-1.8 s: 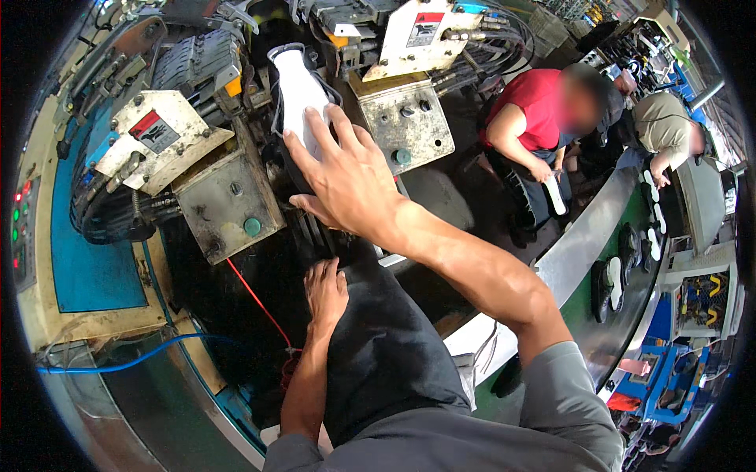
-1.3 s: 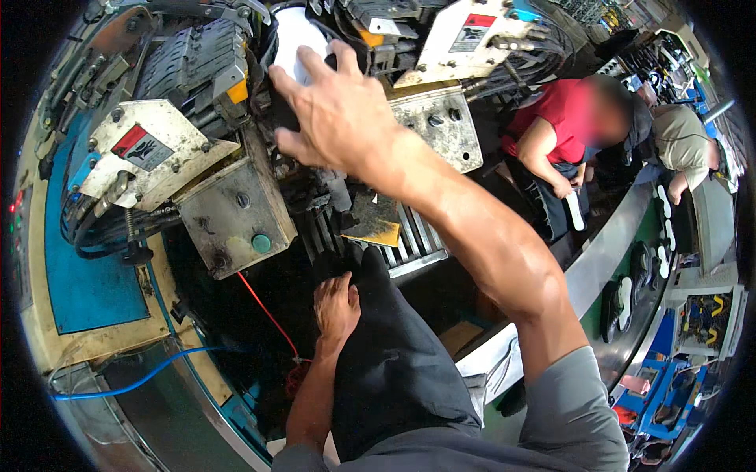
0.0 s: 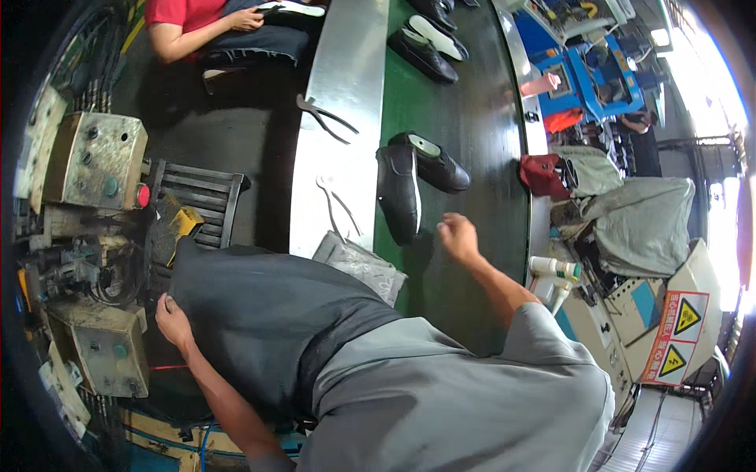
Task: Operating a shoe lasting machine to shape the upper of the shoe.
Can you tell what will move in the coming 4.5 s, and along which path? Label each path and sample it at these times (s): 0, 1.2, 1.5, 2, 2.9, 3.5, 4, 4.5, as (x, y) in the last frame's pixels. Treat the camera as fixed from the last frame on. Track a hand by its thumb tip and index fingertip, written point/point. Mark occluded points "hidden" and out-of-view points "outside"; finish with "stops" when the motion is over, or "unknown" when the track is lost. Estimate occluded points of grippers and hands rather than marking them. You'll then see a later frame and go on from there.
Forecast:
black shoe with white insole: (399, 191) (266, 312) (269, 315) (274, 312) (278, 306) (247, 290) (247, 289) (220, 220)
left hand: (166, 298)/(162, 294) (206, 319)/(190, 298) (209, 325)/(198, 308) (211, 321)/(202, 301) (221, 319)/(208, 298) (191, 300)/(183, 289) (190, 305)/(191, 296) (53, 314)/(60, 292)
right hand: (432, 226)/(439, 218) (250, 333)/(229, 286) (243, 342)/(216, 300) (243, 315)/(219, 289) (252, 315)/(247, 287) (303, 332)/(262, 337) (300, 328)/(265, 334) (245, 302)/(203, 287)

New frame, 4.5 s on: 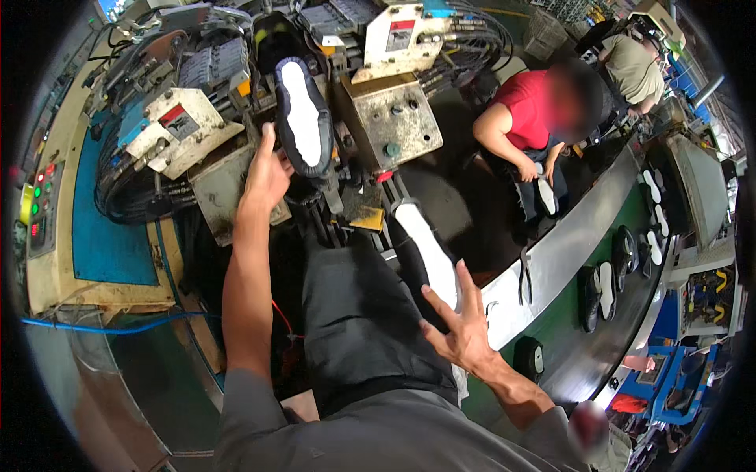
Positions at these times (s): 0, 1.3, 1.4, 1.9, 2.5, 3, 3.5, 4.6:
black shoe with white insole: (302, 116) (278, 298) (283, 284) (281, 234) (287, 247) (347, 282) (341, 305) hidden
black shoe with white insole: (426, 260) (293, 103) (293, 103) hidden hidden hidden hidden hidden
left hand: (273, 127)/(283, 127) (274, 333)/(270, 285) (278, 321)/(274, 274) (275, 257)/(267, 233) (296, 280)/(268, 239) (360, 310)/(315, 266) (350, 329)/(321, 288) (194, 330)/(191, 317)
right hand: (425, 322)/(423, 289) (298, 166)/(291, 125) (296, 159)/(290, 121) (279, 102)/(280, 76) (283, 148)/(283, 125) (338, 264)/(359, 217) (368, 313)/(356, 295) (520, 338)/(529, 330)

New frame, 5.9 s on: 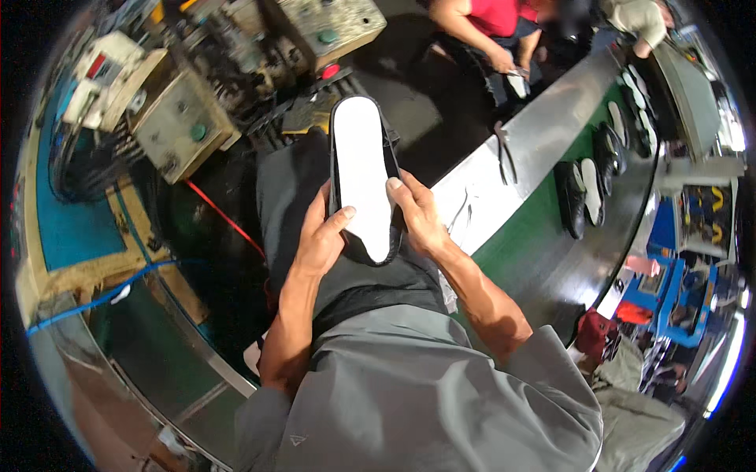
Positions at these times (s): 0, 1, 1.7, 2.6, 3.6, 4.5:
black shoe with white insole: hidden (208, 33) (208, 33) (208, 33) (208, 33) (186, 181)
black shoe with white insole: (363, 179) (336, 221) (341, 225) (353, 217) (367, 176) (230, 16)
left hand: (353, 208)/(351, 176) (308, 181)/(301, 157) (303, 181)/(304, 160) (341, 209)/(324, 185) (279, 167)/(286, 158) (168, 209)/(200, 184)
right hand: (391, 184)/(386, 173) (313, 204)/(322, 152) (322, 205)/(320, 152) (359, 215)/(369, 175) (389, 246)/(374, 204) (216, 56)/(201, 27)

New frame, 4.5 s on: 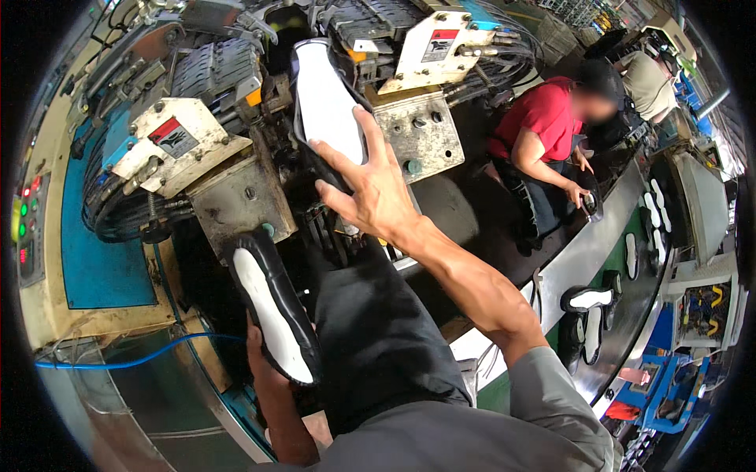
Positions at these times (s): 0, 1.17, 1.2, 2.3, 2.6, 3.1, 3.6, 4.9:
black shoe with white insole: (273, 309) (345, 311) (347, 309) (347, 383) (218, 406) (155, 361) stops
black shoe with white insole: (327, 112) (296, 54) (297, 53) hidden hidden (360, 198) stops
black shoe with white insole: (571, 340) (571, 340) (571, 340) (571, 340) (571, 340) (571, 340) (563, 347) (414, 391)
left hand: (244, 324)/(274, 299) (328, 321)/(328, 300) (329, 320)/(328, 298) (350, 387)/(316, 346) (219, 400)/(205, 392) (238, 362)/(236, 348) (266, 340)/(259, 324) (393, 387)/(383, 344)
right hand: (326, 189)/(315, 146) (283, 109)/(282, 71) (282, 104)/(282, 65) (336, 337)/(340, 291) (389, 347)/(384, 331) (480, 341)/(485, 335) (548, 355)/(563, 349) (431, 349)/(422, 332)

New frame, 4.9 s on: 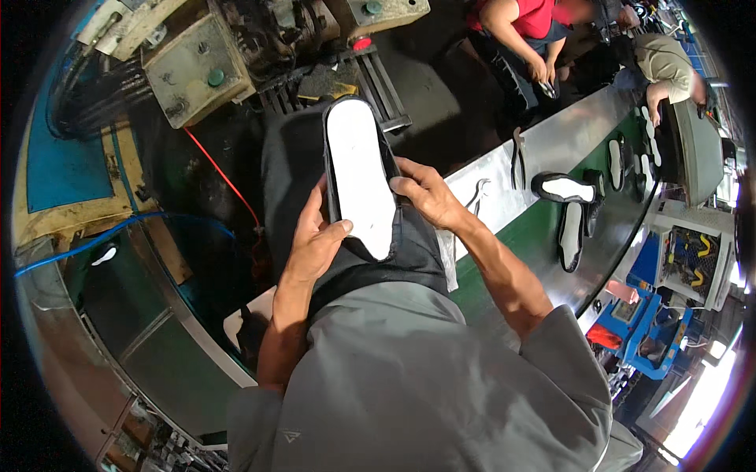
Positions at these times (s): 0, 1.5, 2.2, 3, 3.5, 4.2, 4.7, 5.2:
black shoe with white insole: outside outside outside outside outside outside outside (209, 169)
black shoe with white insole: (361, 179) (390, 183) (388, 188) (391, 186) (396, 167) (392, 150) outside outside
left hand: (350, 223)/(338, 173) (353, 145)/(347, 122) (346, 150)/(347, 124) (365, 170)/(346, 143) (366, 197)/(365, 183) (339, 115)/(342, 115) outside (157, 181)/(216, 146)
right hand: (397, 176)/(386, 162) (350, 181)/(366, 125) (357, 177)/(363, 114) (376, 191)/(392, 146) (394, 259)/(378, 205) (405, 241)/(386, 209) (397, 91)/(383, 37) outside

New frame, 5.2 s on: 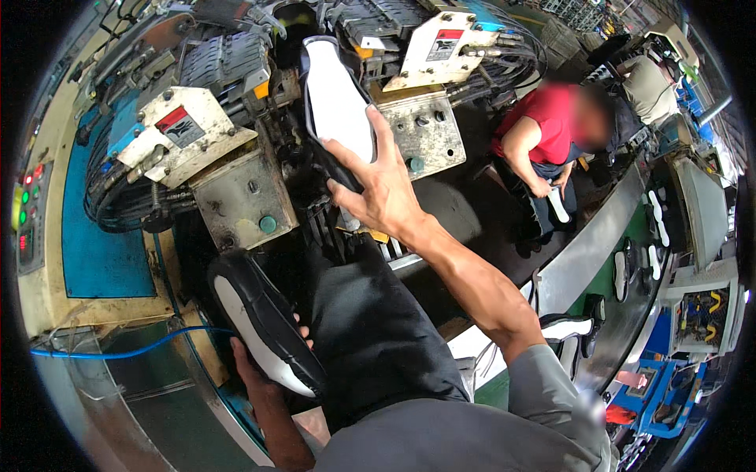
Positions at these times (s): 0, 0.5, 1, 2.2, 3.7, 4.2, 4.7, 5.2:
black shoe with white insole: (267, 324) (298, 343) (331, 328) (354, 319) (402, 353) stops
black shoe with white insole: (338, 112) (324, 117) (304, 68) hidden hidden hidden hidden hidden
silver lasting pliers: (488, 358) (488, 358) (488, 358) (488, 358) (489, 342) (492, 343) (444, 365) (437, 362)
left hand: (225, 338)/(275, 308) (265, 348)/(307, 331) (301, 320)/(340, 316) (340, 319)/(342, 299) (397, 370)/(386, 338) (420, 364)/(410, 325) (417, 363)/(405, 324) (416, 361)/(404, 323)
right hand: (338, 190)/(326, 144) (330, 193)/(314, 149) (298, 130)/(289, 86) (376, 369)/(383, 322) (472, 350)/(495, 342) (486, 350)/(488, 344) (448, 382)/(447, 387) (437, 376)/(439, 372)

